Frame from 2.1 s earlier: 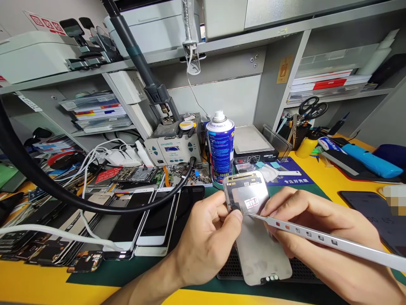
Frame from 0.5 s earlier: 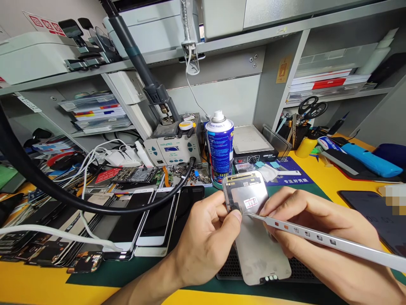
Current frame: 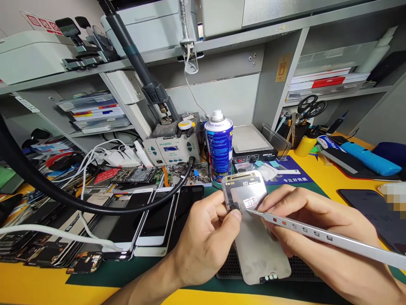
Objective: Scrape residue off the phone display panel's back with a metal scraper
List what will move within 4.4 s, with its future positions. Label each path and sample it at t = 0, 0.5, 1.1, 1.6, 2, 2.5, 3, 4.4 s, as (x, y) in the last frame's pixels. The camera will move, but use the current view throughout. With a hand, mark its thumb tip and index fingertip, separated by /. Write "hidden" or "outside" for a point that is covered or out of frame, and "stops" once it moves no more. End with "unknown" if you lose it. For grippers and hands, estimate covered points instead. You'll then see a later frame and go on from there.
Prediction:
left hand: (241, 208)/(252, 208) (239, 208)/(245, 217) (239, 205)/(245, 216) (238, 206)/(233, 221) stops

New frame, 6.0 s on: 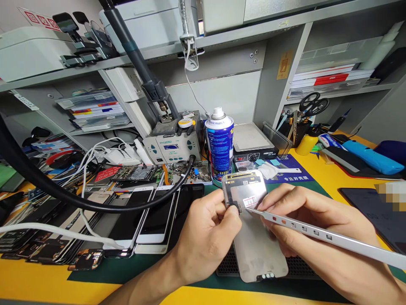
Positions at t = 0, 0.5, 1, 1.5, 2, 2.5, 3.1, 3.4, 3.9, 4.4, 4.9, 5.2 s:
silver-backed phone display panel: (252, 225) (253, 224) (247, 211) (256, 213) (262, 226) (271, 292) (237, 210) (215, 196) (214, 205) (213, 204) (214, 210) (215, 210)
metal tweezer-like scraper with perforated handle: (320, 234) (321, 235) (371, 206) outside (337, 226) (364, 243) outside (349, 189) (293, 217) (281, 225) (273, 229) (275, 231)
left hand: (237, 205)/(240, 216) (238, 205)/(241, 217) (230, 197)/(229, 208) (246, 211)/(249, 206) (250, 216)/(257, 215) (257, 268)/(271, 276) (246, 233)/(255, 200) (226, 208)/(235, 196) (225, 212)/(234, 202) (223, 208)/(226, 205) (224, 214)/(226, 222) (225, 214)/(224, 223)
right hand: (268, 219)/(276, 229) (268, 222)/(281, 234) (295, 180)/(293, 174) (310, 185)/(302, 181) (292, 189)/(285, 194) (281, 219)/(284, 220) (361, 167)/(351, 144) (277, 183)/(266, 175) (257, 213)/(253, 212) (249, 224)/(246, 218) (239, 212)/(239, 209) (237, 219)/(238, 214)

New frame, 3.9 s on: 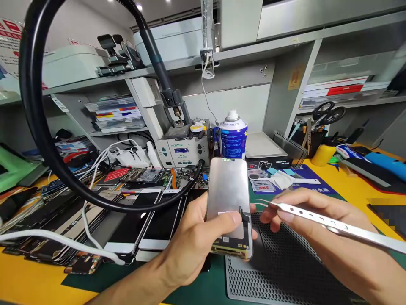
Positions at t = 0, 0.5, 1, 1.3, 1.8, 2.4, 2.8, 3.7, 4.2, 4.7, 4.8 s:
silver-backed phone display panel: (229, 206) (227, 206) (228, 212) (229, 212) (229, 214) stops
metal tweezer-like scraper with perforated handle: (325, 221) (310, 231) (301, 236) (303, 237) (308, 238) (306, 239) (308, 239) (306, 238) (309, 240) stops
left hand: (242, 213)/(250, 205) (238, 210)/(241, 208) (240, 217)/(242, 227) (240, 217)/(240, 227) (240, 217)/(246, 225) (241, 216)/(252, 215) (241, 215)/(251, 211) (241, 218)/(249, 212) (240, 215)/(248, 213) (237, 216)/(236, 227) (237, 216)/(235, 228)
right hand: (279, 216)/(274, 215) (270, 229)/(265, 223) (258, 214)/(256, 214) (256, 222)/(255, 219) (266, 234)/(257, 226) (263, 234)/(257, 227) (267, 239)/(259, 226) (265, 235)/(259, 226) (267, 238)/(260, 229) stops

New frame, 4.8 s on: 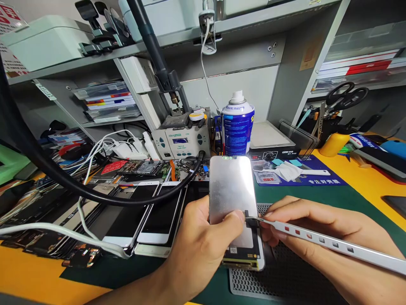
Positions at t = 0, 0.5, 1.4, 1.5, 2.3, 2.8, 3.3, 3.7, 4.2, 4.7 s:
left hand: (242, 212)/(240, 225) (243, 212)/(247, 220) (244, 212)/(246, 224) (244, 212)/(245, 225) (249, 213)/(269, 219) (248, 216)/(268, 221) (250, 216)/(271, 222) (249, 217)/(265, 225) (251, 225)/(270, 223) (252, 226)/(272, 227)
right hand: (276, 237)/(267, 225) (277, 240)/(270, 228) (278, 244)/(269, 230) (278, 242)/(269, 231) (279, 237)/(270, 232) (280, 239)/(273, 236) (280, 240)/(272, 237) (279, 239)/(271, 235) (283, 243)/(274, 238) (280, 240)/(272, 242)

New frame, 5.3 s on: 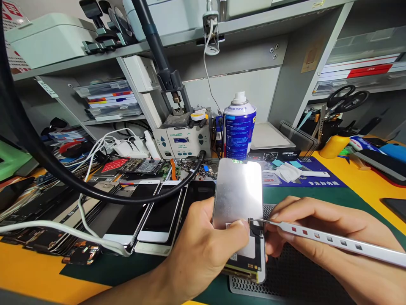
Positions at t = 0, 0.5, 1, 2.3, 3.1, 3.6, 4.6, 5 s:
left hand: (251, 225)/(275, 229) (250, 228)/(273, 231) (249, 228)/(274, 232) (249, 224)/(270, 224) (251, 226)/(273, 222) (251, 228)/(275, 233) (252, 229)/(277, 235) (251, 225)/(275, 231)
right hand: (284, 236)/(275, 236) (282, 226)/(272, 225) (279, 235)/(272, 238) (279, 236)/(276, 242) (279, 240)/(273, 239) (282, 238)/(275, 238) (281, 237)/(274, 238) (280, 237)/(276, 241)

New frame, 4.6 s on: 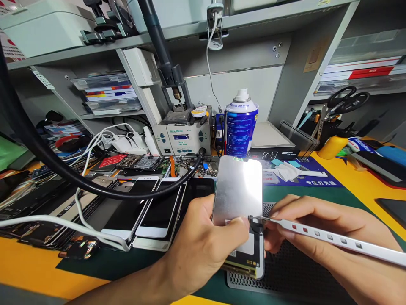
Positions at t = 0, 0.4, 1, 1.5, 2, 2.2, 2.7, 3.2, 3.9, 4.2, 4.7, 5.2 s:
silver-backed phone display panel: (238, 215) (238, 215) (238, 215) (238, 215) (238, 215) (238, 215) (238, 216) (239, 215) (239, 216) (239, 216) (245, 219) (248, 219)
metal tweezer-like scraper with perforated handle: (332, 238) (333, 239) (333, 242) (333, 241) (332, 238) (332, 238) (332, 238) (337, 227) (376, 210) (380, 212) (395, 219) (381, 219)
left hand: (251, 225)/(276, 231) (251, 222)/(274, 228) (251, 221)/(272, 219) (250, 223)/(272, 225) (253, 223)/(273, 229) (252, 224)/(273, 231) (251, 224)/(272, 230) (253, 223)/(261, 228) (251, 217)/(260, 226) (250, 215)/(261, 225) (262, 220)/(267, 234) (264, 225)/(256, 245)
right hand: (281, 234)/(273, 234) (280, 233)/(276, 237) (279, 236)/(275, 236) (282, 235)/(275, 236) (281, 233)/(276, 236) (280, 232)/(275, 234) (281, 232)/(276, 235) (290, 223)/(284, 219) (307, 194)/(298, 189) (313, 196)/(300, 187) (317, 200)/(302, 193) (314, 208)/(293, 184)

